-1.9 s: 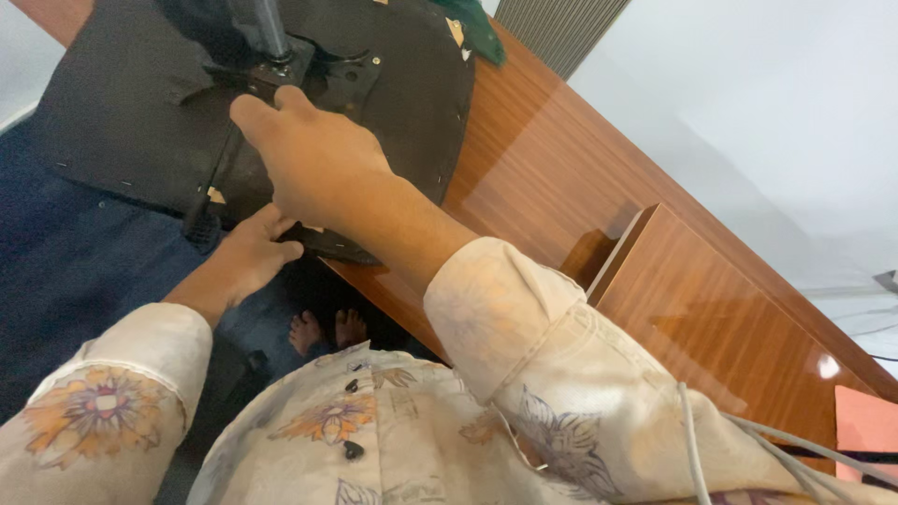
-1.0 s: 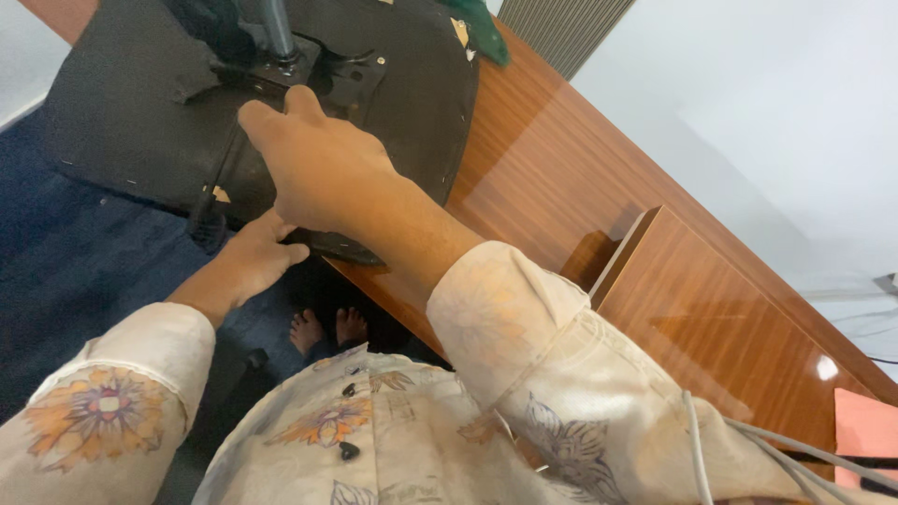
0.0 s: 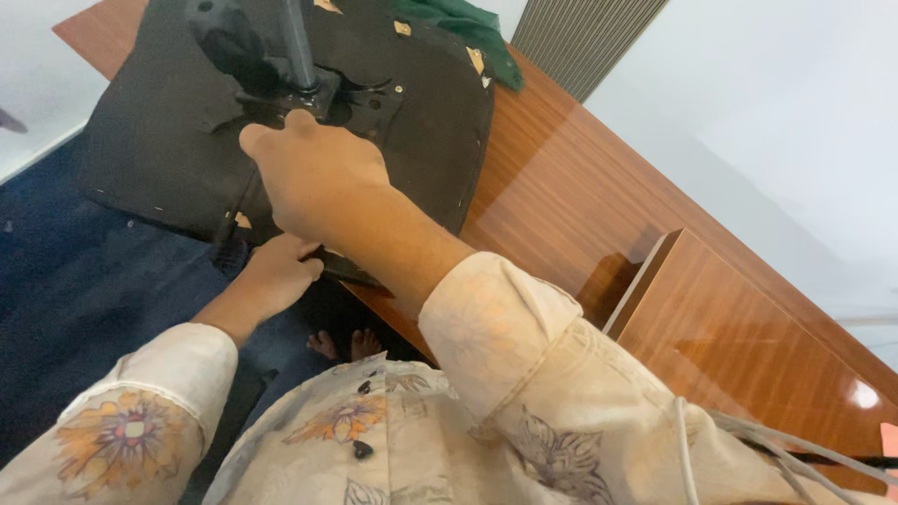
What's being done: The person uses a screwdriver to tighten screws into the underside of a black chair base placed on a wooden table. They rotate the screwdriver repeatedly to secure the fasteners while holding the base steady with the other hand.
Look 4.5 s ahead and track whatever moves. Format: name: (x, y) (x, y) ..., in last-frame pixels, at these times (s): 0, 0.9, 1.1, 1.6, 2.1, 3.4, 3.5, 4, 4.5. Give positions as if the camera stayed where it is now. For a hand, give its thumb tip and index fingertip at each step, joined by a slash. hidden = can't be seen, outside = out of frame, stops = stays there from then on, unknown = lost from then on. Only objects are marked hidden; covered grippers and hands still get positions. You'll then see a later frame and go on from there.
left hand: (314, 269)/(322, 243) (312, 262)/(320, 222) (309, 267)/(313, 222) (314, 270)/(318, 223) (316, 273)/(316, 218) (314, 271)/(322, 247) (311, 275)/(319, 250) (316, 272)/(321, 241) (316, 273)/(318, 221)
right hand: (297, 202)/(271, 159) (294, 189)/(279, 149) (305, 198)/(282, 163) (297, 201)/(269, 152) (281, 189)/(267, 151) (263, 199)/(249, 168) (287, 211)/(254, 165) (255, 190)/(248, 157) (273, 189)/(256, 152)

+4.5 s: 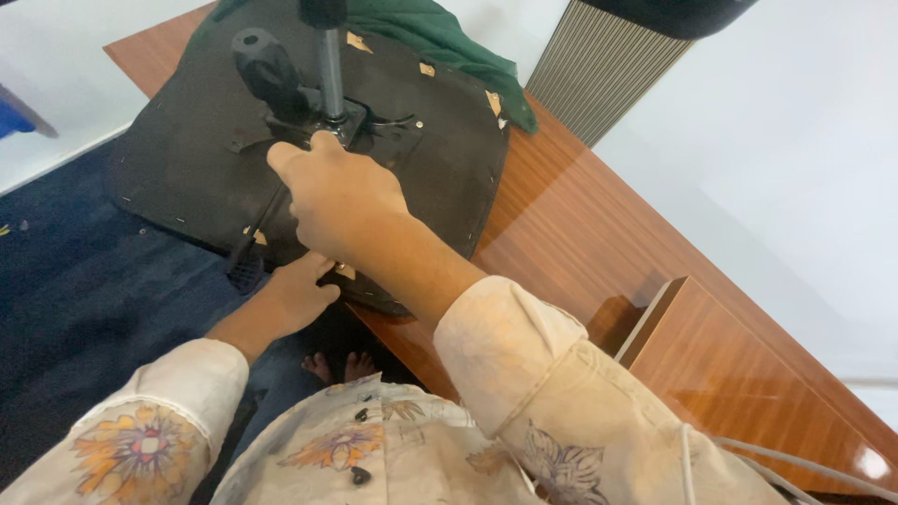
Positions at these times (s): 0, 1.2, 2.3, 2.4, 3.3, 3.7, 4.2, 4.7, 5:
left hand: (332, 292)/(337, 242) (320, 221)/(320, 210) (343, 225)/(330, 211) (340, 229)/(332, 223) (338, 231)/(336, 220) (336, 233)/(334, 225) (336, 230)/(349, 216) (332, 228)/(341, 230) (339, 224)/(349, 230)
right hand: (305, 209)/(292, 175) (308, 216)/(299, 184) (297, 210)/(311, 186) (300, 215)/(318, 188) (328, 230)/(312, 175) (304, 213)/(300, 188) (317, 231)/(301, 203) (317, 223)/(302, 182) (324, 225)/(305, 187)

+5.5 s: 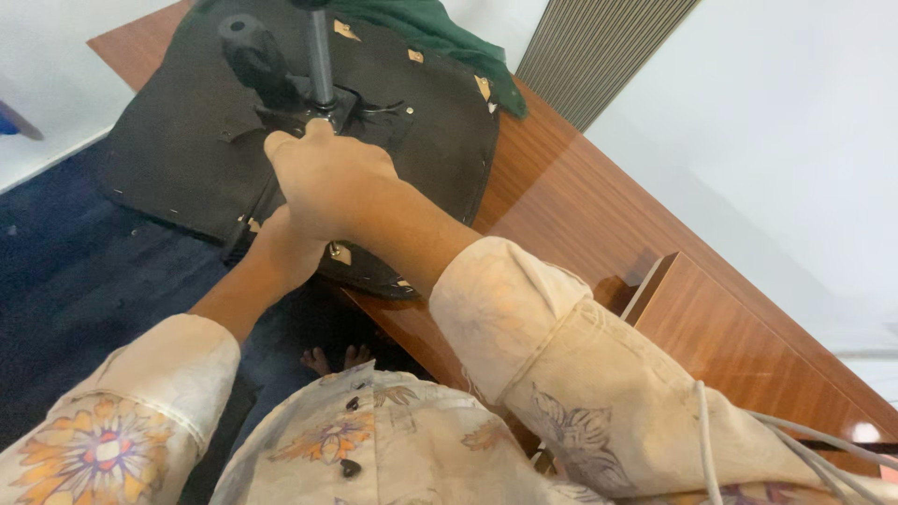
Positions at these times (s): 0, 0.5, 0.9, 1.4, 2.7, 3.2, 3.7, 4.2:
left hand: (327, 214)/(334, 213) (330, 222)/(328, 214) (332, 220)/(333, 215) (323, 216)/(329, 210) (332, 220)/(320, 204) (326, 217)/(323, 207) (312, 219)/(315, 208) (311, 221)/(317, 221)
right hand: (313, 208)/(298, 162) (309, 207)/(304, 173) (312, 223)/(304, 162) (281, 188)/(284, 164) (285, 186)/(291, 154) (298, 216)/(292, 175) (296, 226)/(286, 188) (294, 212)/(283, 174)

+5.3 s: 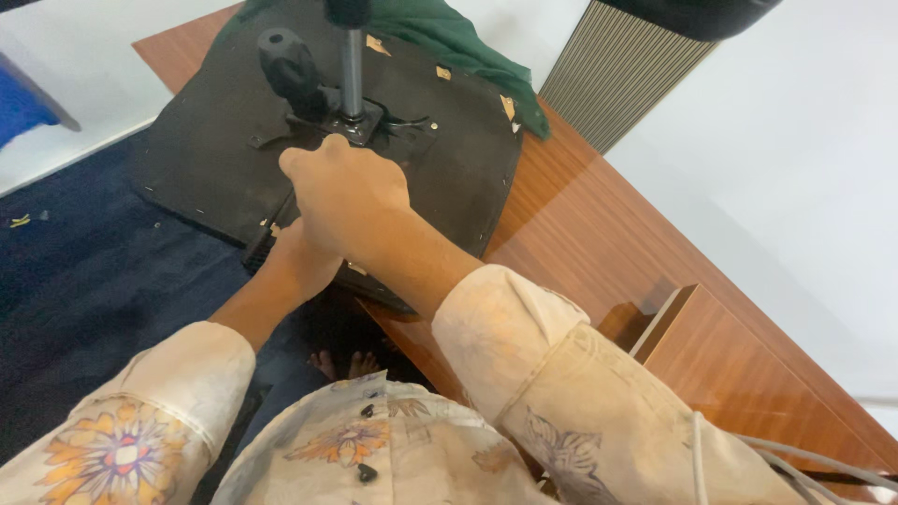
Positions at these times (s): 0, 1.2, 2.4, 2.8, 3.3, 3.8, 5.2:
left hand: (343, 235)/(342, 233) (340, 233)/(347, 220) (383, 405)/(369, 403) (384, 413)/(367, 406) (378, 410)/(370, 409) (383, 425)/(372, 422) (346, 246)/(341, 235)
right hand: (312, 205)/(308, 181) (328, 222)/(312, 187) (340, 213)/(331, 177) (318, 207)/(319, 178) (324, 207)/(317, 176) (323, 214)/(321, 175) (329, 230)/(326, 186)

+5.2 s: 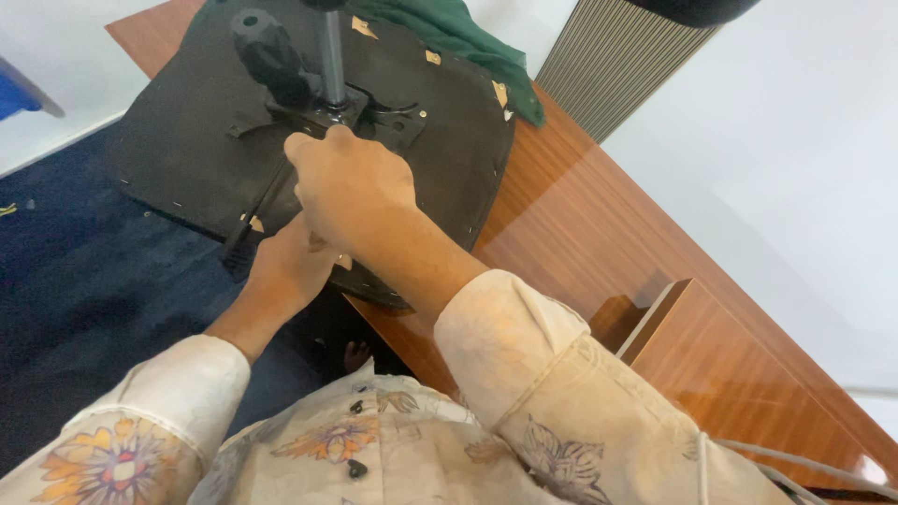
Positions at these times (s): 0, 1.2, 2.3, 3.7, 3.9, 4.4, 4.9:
left hand: (337, 238)/(332, 226) (331, 220)/(327, 210) (331, 226)/(320, 216) (346, 269)/(341, 253) (340, 272)/(335, 264) stops
right hand: (317, 223)/(313, 178) (315, 210)/(313, 171) (297, 203)/(305, 177) (312, 201)/(316, 181) (325, 225)/(304, 174) (317, 235)/(294, 183) (311, 239)/(296, 184)

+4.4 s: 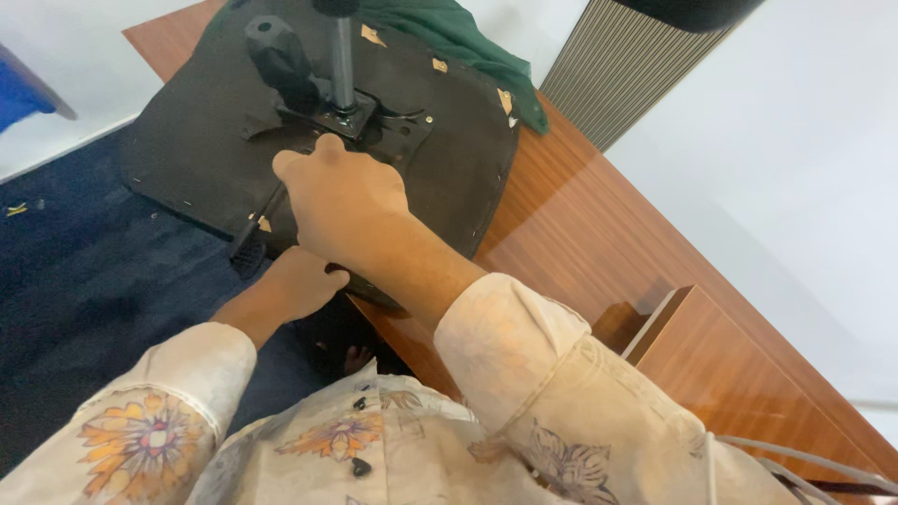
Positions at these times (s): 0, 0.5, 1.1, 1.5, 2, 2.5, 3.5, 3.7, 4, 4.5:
right hand: (324, 238)/(302, 187) (318, 241)/(304, 188) (323, 238)/(304, 183) (318, 239)/(308, 191) (322, 223)/(320, 188) (332, 228)/(326, 190) (333, 228)/(330, 193) (337, 237)/(317, 191) (319, 243)/(306, 193) (314, 241)/(323, 192)

